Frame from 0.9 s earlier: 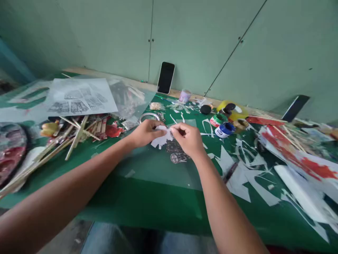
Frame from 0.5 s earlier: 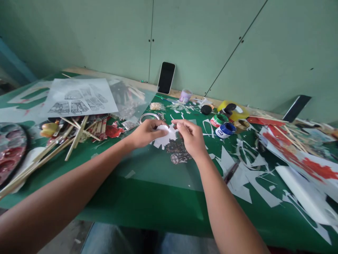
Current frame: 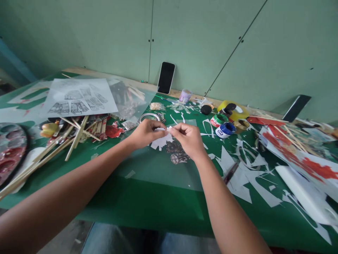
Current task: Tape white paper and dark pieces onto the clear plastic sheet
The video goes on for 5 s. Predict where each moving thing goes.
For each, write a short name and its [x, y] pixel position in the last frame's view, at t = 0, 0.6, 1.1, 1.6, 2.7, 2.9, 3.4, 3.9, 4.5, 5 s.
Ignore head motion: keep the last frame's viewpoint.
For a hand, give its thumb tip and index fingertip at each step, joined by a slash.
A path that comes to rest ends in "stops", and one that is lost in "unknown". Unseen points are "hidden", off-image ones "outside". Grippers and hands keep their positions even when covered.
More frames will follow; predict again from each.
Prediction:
left hand: [168, 132]/[165, 135] [167, 133]/[165, 136] [167, 131]/[156, 135] [166, 134]/[158, 138] [165, 136]/[163, 138] [165, 136]/[163, 137] [166, 132]/[163, 134] [167, 134]/[161, 134] [168, 132]/[158, 136] [170, 139]/[166, 140]
right hand: [169, 129]/[172, 136] [168, 128]/[173, 136] [179, 124]/[174, 124] [172, 132]/[170, 137] [171, 134]/[171, 141] [173, 134]/[172, 141] [188, 121]/[186, 128] [171, 126]/[173, 134] [174, 127]/[169, 129] [171, 127]/[171, 135]

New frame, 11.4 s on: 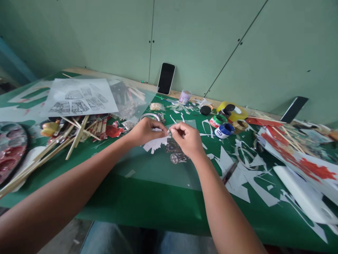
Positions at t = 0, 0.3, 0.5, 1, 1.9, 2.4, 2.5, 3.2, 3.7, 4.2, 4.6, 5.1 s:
white notched paper cutout: [156, 142] [156, 141] [156, 142] [156, 143] [156, 142] [158, 139] [158, 138] stops
left hand: [166, 134]/[167, 135] [168, 133]/[166, 134] [167, 134]/[166, 135] [167, 135]/[166, 136] [168, 135]/[168, 135] [169, 131]/[166, 131] [168, 128]/[165, 130] [170, 134]/[162, 135] [169, 132]/[162, 134] [167, 135]/[158, 137] stops
right hand: [172, 130]/[171, 133] [174, 128]/[171, 132] [171, 130]/[168, 134] [171, 131]/[168, 134] [171, 130]/[169, 133] [179, 128]/[176, 126] [178, 128]/[174, 128] [174, 126]/[174, 131] [174, 128]/[169, 130] [170, 131]/[167, 135] [172, 130]/[170, 135] [173, 127]/[171, 133]

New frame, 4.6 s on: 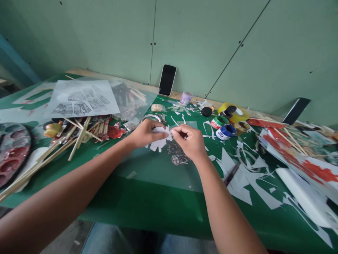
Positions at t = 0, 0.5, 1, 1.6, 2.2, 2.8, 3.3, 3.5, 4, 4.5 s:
white notched paper cutout: [160, 138] [160, 137] [159, 139] [159, 138] [159, 139] [161, 139] [162, 131] [162, 131] [161, 135] [161, 137]
left hand: [169, 136]/[160, 138] [169, 134]/[161, 137] [169, 136]/[159, 138] [169, 135]/[159, 138] [169, 137]/[158, 139] [170, 138]/[159, 139] [169, 130]/[162, 131] [169, 130]/[162, 131] [169, 127]/[164, 131] [169, 130]/[165, 133]
right hand: [173, 131]/[171, 136] [174, 129]/[173, 135] [169, 132]/[175, 138] [172, 133]/[173, 139] [172, 135]/[174, 140] [169, 133]/[175, 140] [165, 132]/[172, 142] [167, 133]/[167, 141] [171, 130]/[176, 140] [175, 129]/[170, 132]

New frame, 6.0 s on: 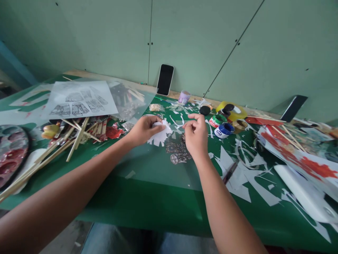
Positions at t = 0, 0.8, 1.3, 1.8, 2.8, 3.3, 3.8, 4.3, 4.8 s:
left hand: [166, 126]/[161, 130] [167, 133]/[160, 136] [167, 132]/[163, 132] [169, 132]/[163, 131] [167, 133]/[162, 135] [167, 134]/[163, 135] [168, 135]/[162, 136] [167, 137]/[162, 137] [167, 135]/[164, 135]
right hand: [187, 123]/[185, 121] [169, 129]/[173, 138] [176, 126]/[171, 130] [174, 127]/[171, 120] [171, 130]/[168, 134] [171, 130]/[167, 133] [171, 131]/[167, 133] [171, 131]/[168, 134] [168, 130]/[170, 136]

